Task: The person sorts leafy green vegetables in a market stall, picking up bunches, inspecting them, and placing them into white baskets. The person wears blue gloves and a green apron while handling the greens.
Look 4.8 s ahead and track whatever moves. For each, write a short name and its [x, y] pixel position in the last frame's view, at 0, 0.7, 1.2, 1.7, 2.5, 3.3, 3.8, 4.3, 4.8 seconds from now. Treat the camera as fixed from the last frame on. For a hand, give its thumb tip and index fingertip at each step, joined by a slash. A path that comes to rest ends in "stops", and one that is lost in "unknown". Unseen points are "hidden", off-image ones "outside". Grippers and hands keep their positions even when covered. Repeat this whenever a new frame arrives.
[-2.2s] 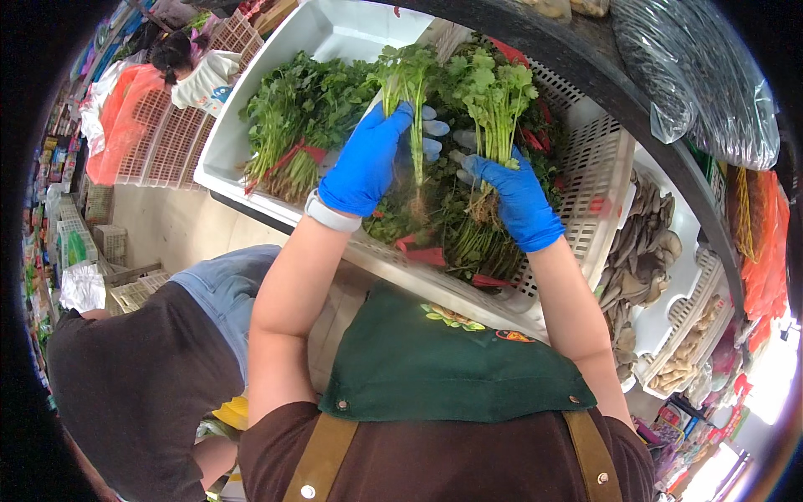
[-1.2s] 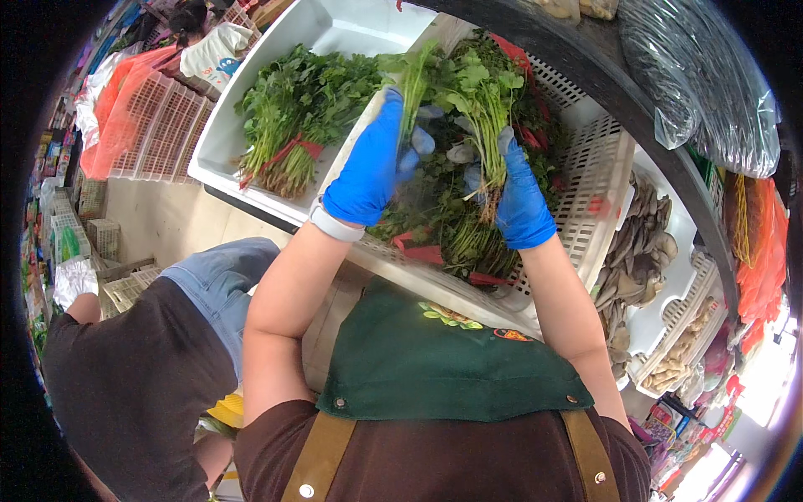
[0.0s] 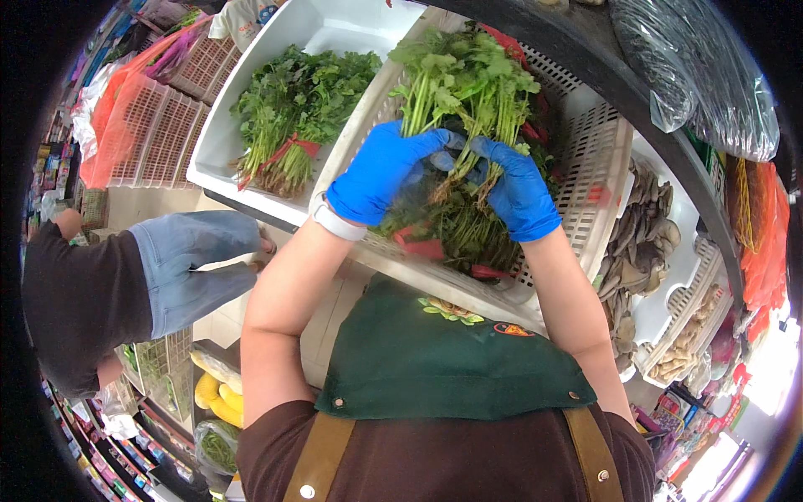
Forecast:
loose cilantro bunch: [467, 107] [490, 121] [459, 117] [460, 127] [464, 117] [462, 113] [460, 110] [466, 107] [471, 106]
left hand: [448, 132]/[457, 142] [442, 128]/[452, 131] [425, 157]/[431, 160] [435, 152]/[444, 154] [436, 147]/[435, 153] [439, 160]/[451, 136] [430, 156]/[440, 149] [422, 150]/[447, 143] [438, 136]/[438, 145]
right hand: [482, 143]/[471, 132] [490, 157]/[483, 140] [461, 162]/[453, 146] [464, 166]/[465, 150] [478, 147]/[471, 149] [483, 150]/[480, 140] [490, 142]/[479, 137] [477, 140]/[480, 135] [463, 144]/[475, 131]

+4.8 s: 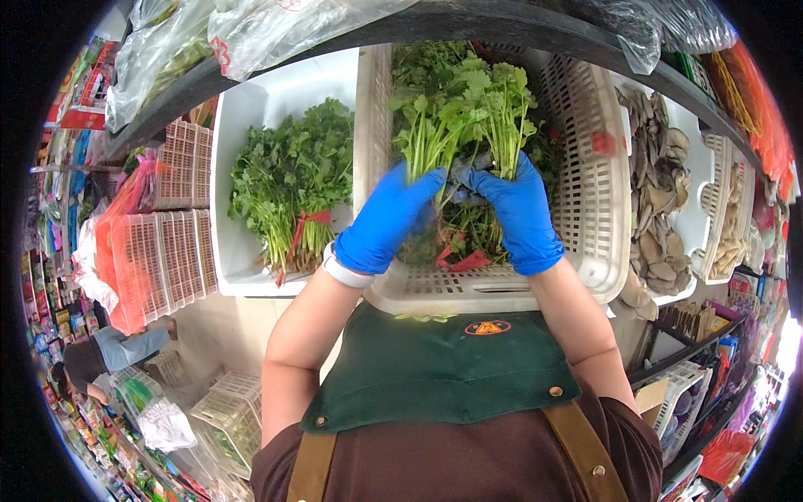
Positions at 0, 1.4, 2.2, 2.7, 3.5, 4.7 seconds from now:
loose cilantro bunch: [458, 128] [426, 122] [437, 116] [425, 113] [415, 109] [397, 121]
left hand: [444, 174]/[445, 177] [438, 153]/[441, 140] [455, 169]/[448, 140] [450, 160]/[445, 147] [438, 148]/[439, 134] [412, 144]/[428, 130]
right hand: [469, 170]/[473, 150] [483, 165]/[468, 158] [472, 154]/[462, 143] [468, 153]/[458, 146] [473, 178]/[458, 150] [484, 156]/[467, 152]

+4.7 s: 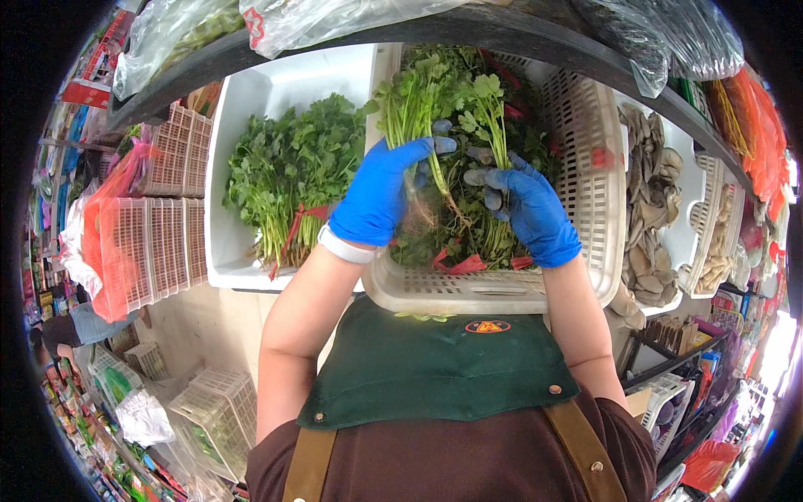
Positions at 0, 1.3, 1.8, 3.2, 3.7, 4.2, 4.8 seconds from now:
loose cilantro bunch: [414, 119] [430, 128] [415, 120] [403, 116] [412, 120] [411, 119] [422, 125]
left hand: [429, 143]/[444, 132] [450, 166]/[456, 160] [440, 153]/[444, 138] [426, 137]/[431, 119] [434, 147]/[436, 130] [428, 148]/[437, 132] [428, 160]/[447, 140]
right hand: [496, 161]/[478, 156] [506, 155]/[494, 146] [496, 165]/[483, 149] [504, 185]/[498, 171] [455, 182]/[461, 180] [481, 200]/[489, 193] [441, 220]/[449, 201]

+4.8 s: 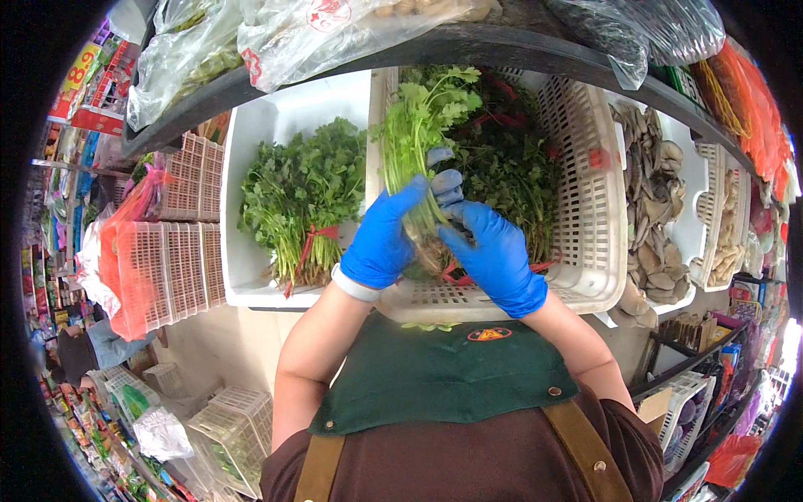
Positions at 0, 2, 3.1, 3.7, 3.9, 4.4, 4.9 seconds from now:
loose cilantro bunch: [414, 144] [426, 154] [511, 171] [532, 168] [542, 175] [554, 178] [388, 149]
left hand: [421, 176]/[440, 156] [435, 178]/[445, 170] [449, 214]/[477, 164] [484, 224]/[488, 175] [461, 200]/[479, 180] [489, 217]/[488, 147] [391, 227]/[398, 193]
right hand: [440, 232]/[446, 214] [547, 190]/[533, 186] [550, 168]/[508, 148] [526, 174]/[515, 162] [546, 172]/[537, 161] [540, 188]/[539, 166] [489, 156]/[473, 127]

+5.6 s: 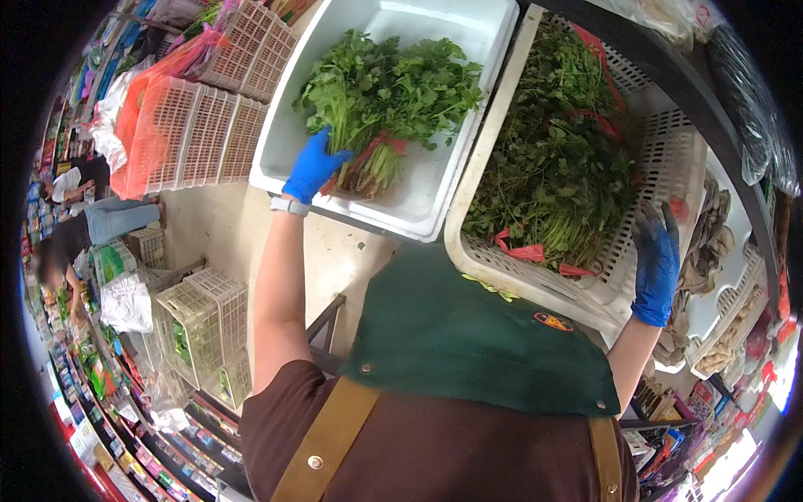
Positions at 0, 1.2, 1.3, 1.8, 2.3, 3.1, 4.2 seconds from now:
loose cilantro bunch: [341, 110] [348, 104] [347, 106] [340, 104] [339, 103] [339, 111] [329, 95]
long red plastic ribbon: [598, 120] [598, 120] [598, 120] [598, 120] [598, 120] [579, 119] [629, 134]
left hand: [349, 150]/[334, 129] [354, 147]/[343, 132] [358, 144]/[346, 131] [354, 141]/[342, 131] [349, 142]/[338, 132] [354, 146]/[344, 137] [349, 124]/[345, 112]
right hand: [659, 224]/[661, 205] [614, 253]/[615, 236] [593, 272]/[590, 255] [594, 280]/[593, 280] [608, 259]/[607, 260] [591, 125]/[600, 116] [728, 225]/[736, 213]

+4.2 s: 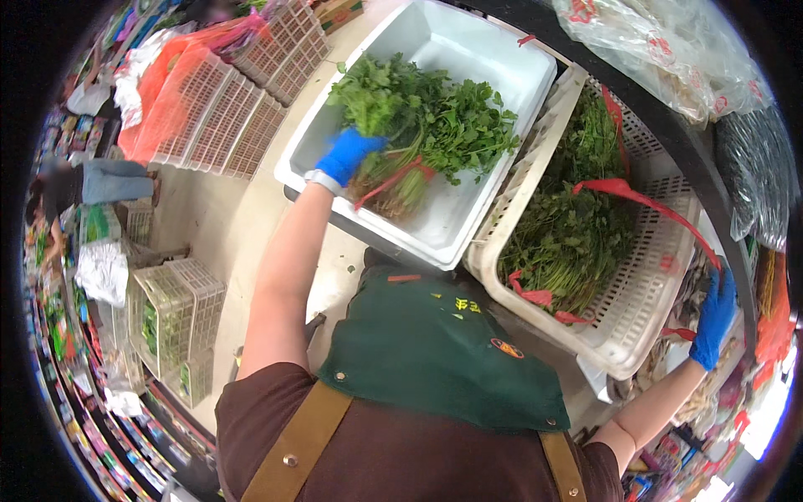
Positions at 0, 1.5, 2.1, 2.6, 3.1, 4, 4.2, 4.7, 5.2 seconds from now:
loose cilantro bunch: [373, 110] [345, 80] [304, 47] [300, 49] [314, 57] [350, 71] [349, 72] [352, 80] [327, 78]
cilantro bundle tied with red ribbon: [442, 148] [437, 148] [425, 146] [397, 133] [396, 140] [445, 157] [454, 155] stops
long red plastic ribbon: [634, 195] [629, 217] [629, 217] [629, 217] [629, 217] [629, 217] [629, 217] [623, 222] [698, 258]
left hand: [387, 143]/[383, 130] [343, 109]/[360, 96] [299, 82]/[315, 68] [292, 88]/[306, 73] [308, 95]/[320, 80] [341, 112]/[354, 100] [340, 116]/[350, 106] [353, 132]/[358, 118] [331, 122]/[338, 104]
right hand: [713, 276]/[721, 265] [424, 157]/[436, 155] [421, 157]/[432, 150] [396, 145]/[394, 145] [386, 148]/[393, 149] [425, 175]/[482, 169] [415, 241]/[440, 201] [599, 192]/[602, 189] [733, 307]/[742, 291]

